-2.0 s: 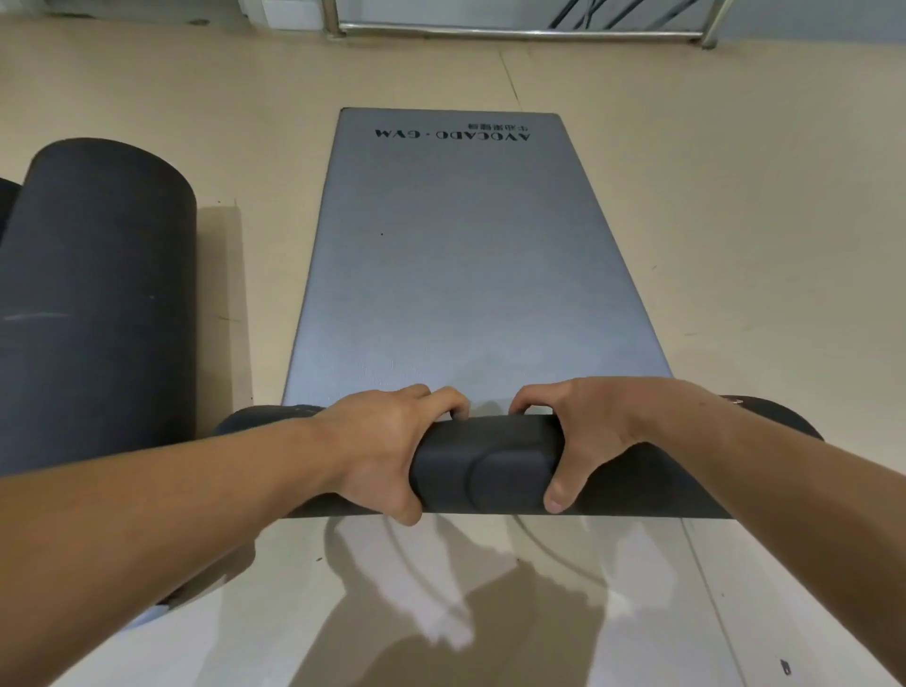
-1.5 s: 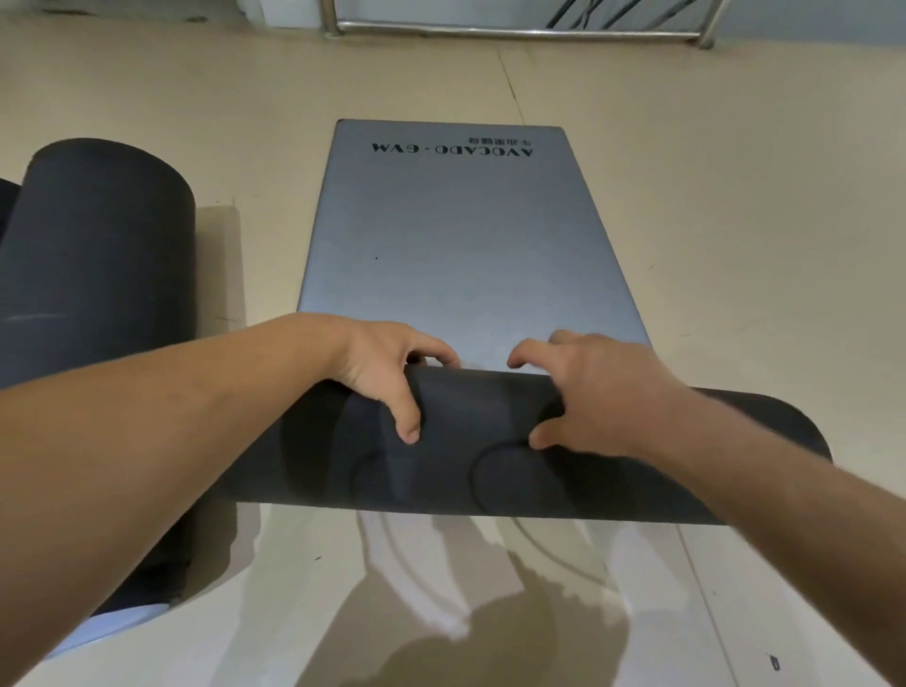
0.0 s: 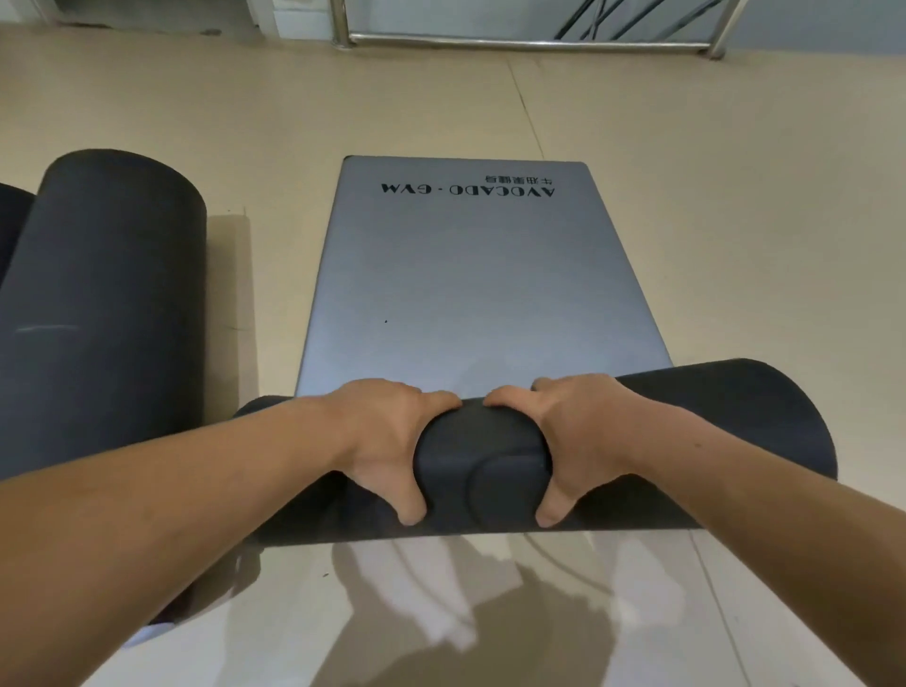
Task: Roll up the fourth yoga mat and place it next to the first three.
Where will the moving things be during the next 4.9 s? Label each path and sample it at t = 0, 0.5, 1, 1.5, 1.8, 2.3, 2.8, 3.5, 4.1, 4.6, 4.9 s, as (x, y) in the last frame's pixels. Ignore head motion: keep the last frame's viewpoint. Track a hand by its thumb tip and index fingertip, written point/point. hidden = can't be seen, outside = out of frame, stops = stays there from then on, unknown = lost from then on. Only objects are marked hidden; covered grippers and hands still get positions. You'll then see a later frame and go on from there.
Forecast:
black and grey-blue yoga mat with lettering: (495, 418) (508, 436) (520, 410) (515, 369) (505, 361) (533, 425) (543, 469) (535, 415) (541, 392) (527, 365) (507, 349)
left hand: (423, 515)/(462, 420) (457, 537)/(479, 435) (439, 482)/(462, 364) (429, 461)/(443, 327) (429, 443)/(445, 319) (490, 521)/(486, 423) (475, 488)/(474, 385) (448, 477)/(458, 364) (396, 472)/(399, 340) (388, 452)/(399, 336) (486, 462)/(418, 390)
right hand: (536, 522)/(487, 408) (532, 469)/(499, 383) (489, 514)/(471, 368) (472, 409)/(464, 314) (484, 453)/(480, 318) (565, 510)/(524, 387) (531, 577)/(518, 410) (496, 500)/(476, 353) (473, 430)/(466, 326) (468, 450)/(483, 339) (544, 400)/(504, 317)

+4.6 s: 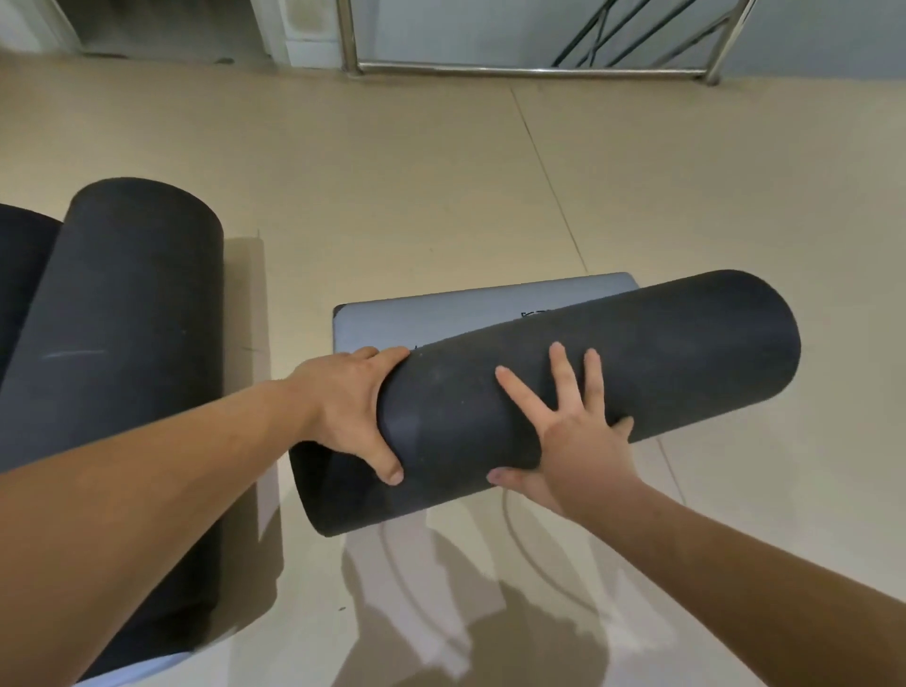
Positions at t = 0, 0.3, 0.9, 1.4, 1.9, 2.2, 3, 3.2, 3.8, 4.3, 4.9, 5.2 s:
black and grey-blue yoga mat with lettering: (545, 390) (521, 373) (463, 347) (431, 336) (413, 329) (343, 328) (310, 359) (306, 362) (292, 349) (301, 350) (304, 359) (300, 358)
left hand: (411, 477)/(417, 360) (508, 487)/(436, 413) (384, 390)/(375, 359) (360, 397)/(337, 363) (360, 401)/(332, 376) (331, 410)/(303, 407) (303, 376)/(240, 375) (294, 394)/(233, 325) (289, 382)/(234, 341) (283, 399)/(225, 331) (311, 424)/(264, 330) (281, 404)/(240, 329)
right hand: (487, 474)/(502, 364) (562, 424)/(521, 342) (406, 391)/(488, 335) (366, 417)/(449, 349) (367, 413)/(427, 325) (340, 370)/(352, 305) (315, 413)/(335, 358) (274, 430)/(336, 336) (250, 412)/(299, 309) (257, 428)/(306, 318) (279, 455)/(319, 338) (278, 443)/(320, 350)

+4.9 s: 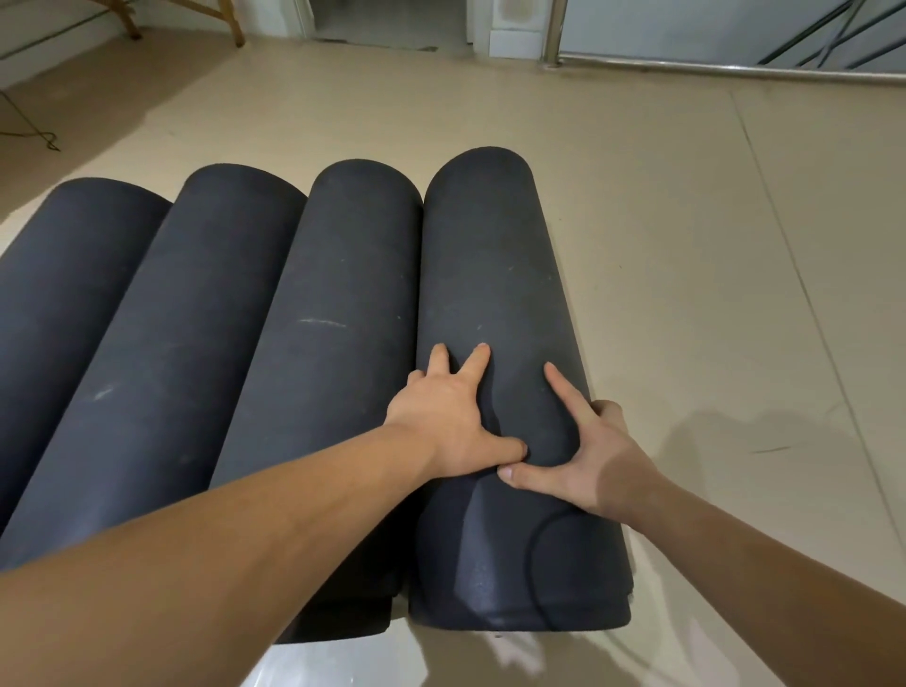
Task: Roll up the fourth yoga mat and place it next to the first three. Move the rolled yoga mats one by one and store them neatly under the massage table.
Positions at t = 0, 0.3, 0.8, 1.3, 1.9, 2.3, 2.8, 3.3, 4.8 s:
black and grey-blue yoga mat with lettering: (503, 368) (501, 367) (498, 337) (498, 337) (498, 337) (498, 337) (498, 337) (498, 337) hidden
rolled black yoga mat: (57, 326) (57, 326) (57, 326) (57, 326) (57, 326) (57, 326) (57, 326) (57, 326) (70, 207)
left hand: (528, 450)/(487, 337) (511, 424)/(470, 333) (478, 348)/(457, 298) unknown
right hand: (499, 476)/(550, 361) (509, 468)/(545, 373) (604, 357)/(601, 354) unknown

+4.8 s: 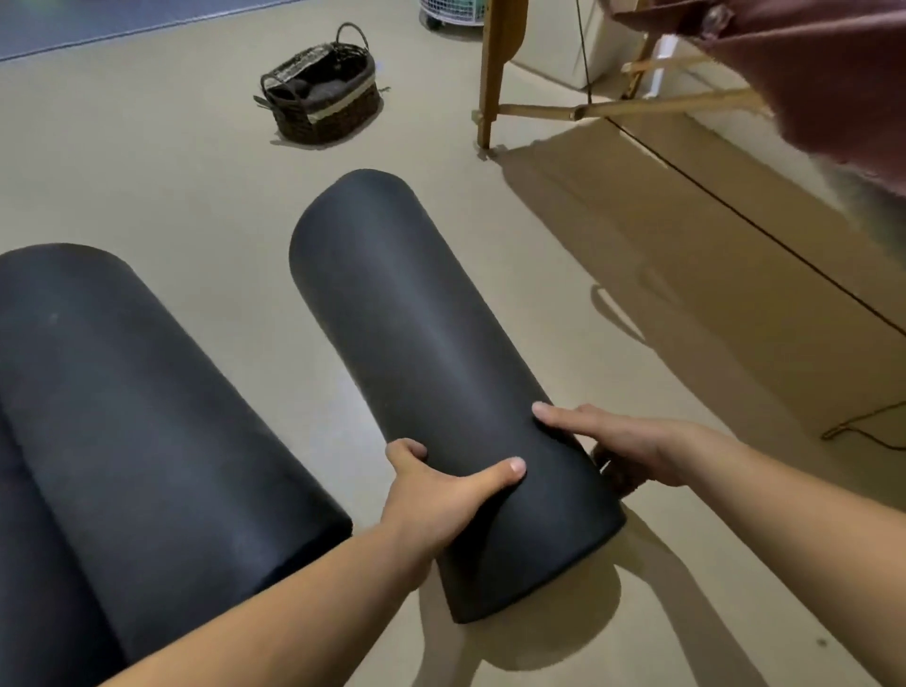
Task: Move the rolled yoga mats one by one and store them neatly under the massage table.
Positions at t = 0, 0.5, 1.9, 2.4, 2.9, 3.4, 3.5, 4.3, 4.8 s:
rolled black yoga mat: (446, 382) (567, 434) outside outside outside outside outside outside outside
left hand: (519, 453)/(428, 448) (602, 487)/(526, 462) outside outside outside outside outside outside outside
right hand: (533, 414)/(545, 437) (633, 490)/(649, 444) outside outside outside outside outside outside outside

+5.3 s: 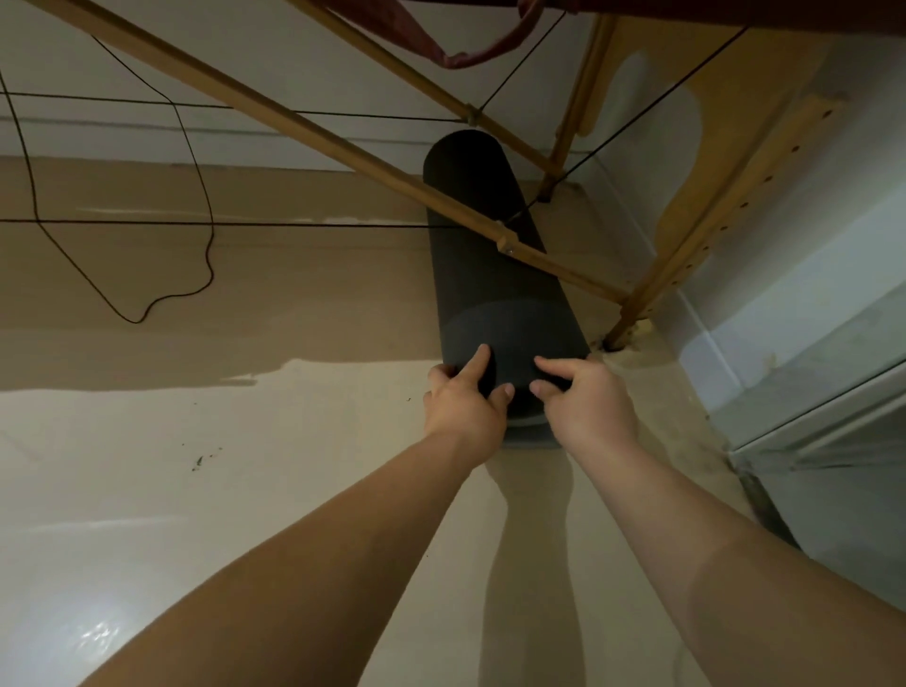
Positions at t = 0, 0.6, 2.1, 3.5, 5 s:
rolled black yoga mat: (498, 283) (520, 276) stops
rolled black yoga mat: hidden hidden hidden outside (248, 444)
left hand: (505, 378)/(481, 339) (387, 435)/(369, 389) unknown
right hand: (534, 378)/(538, 351) (408, 431)/(417, 389) unknown

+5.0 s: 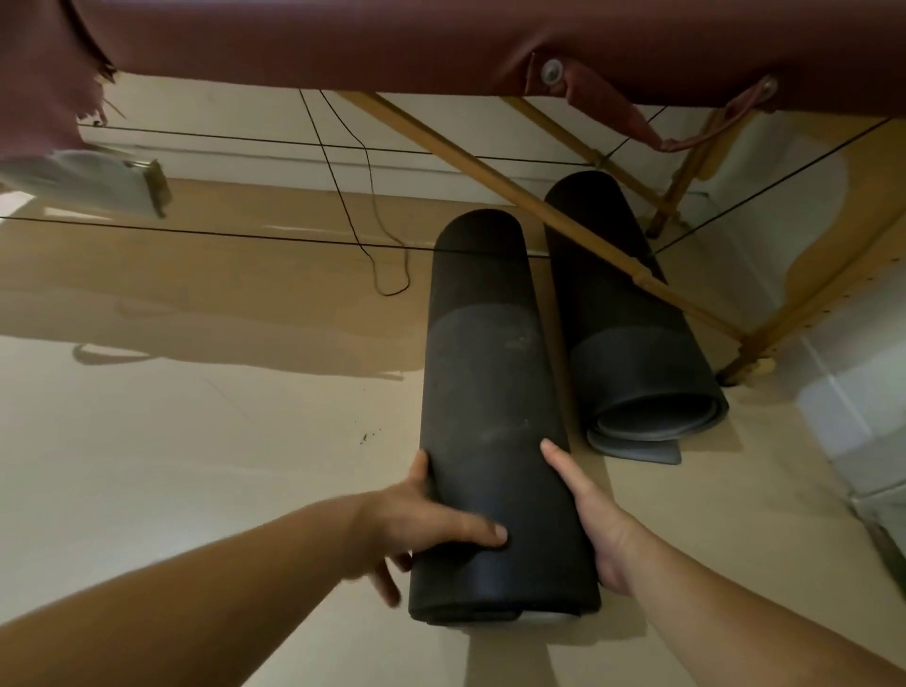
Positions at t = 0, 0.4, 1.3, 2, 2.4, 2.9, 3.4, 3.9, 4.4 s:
rolled black yoga mat: (495, 418) (514, 371) (527, 306) (528, 295) (535, 297) (522, 304) (405, 316) hidden hidden
left hand: (509, 533)/(432, 450) (530, 450)/(461, 389) (500, 378)/(487, 346) (504, 405)/(504, 344) (521, 427)/(524, 348) (478, 427)/(480, 367) (69, 607)/(72, 540) outside unknown
right hand: (539, 440)/(514, 472) (564, 378)/(569, 416) (545, 386)/(535, 365) (573, 431)/(600, 354) (604, 453)/(615, 379) (558, 414)/(558, 401) (163, 518)/(157, 539) outside unknown

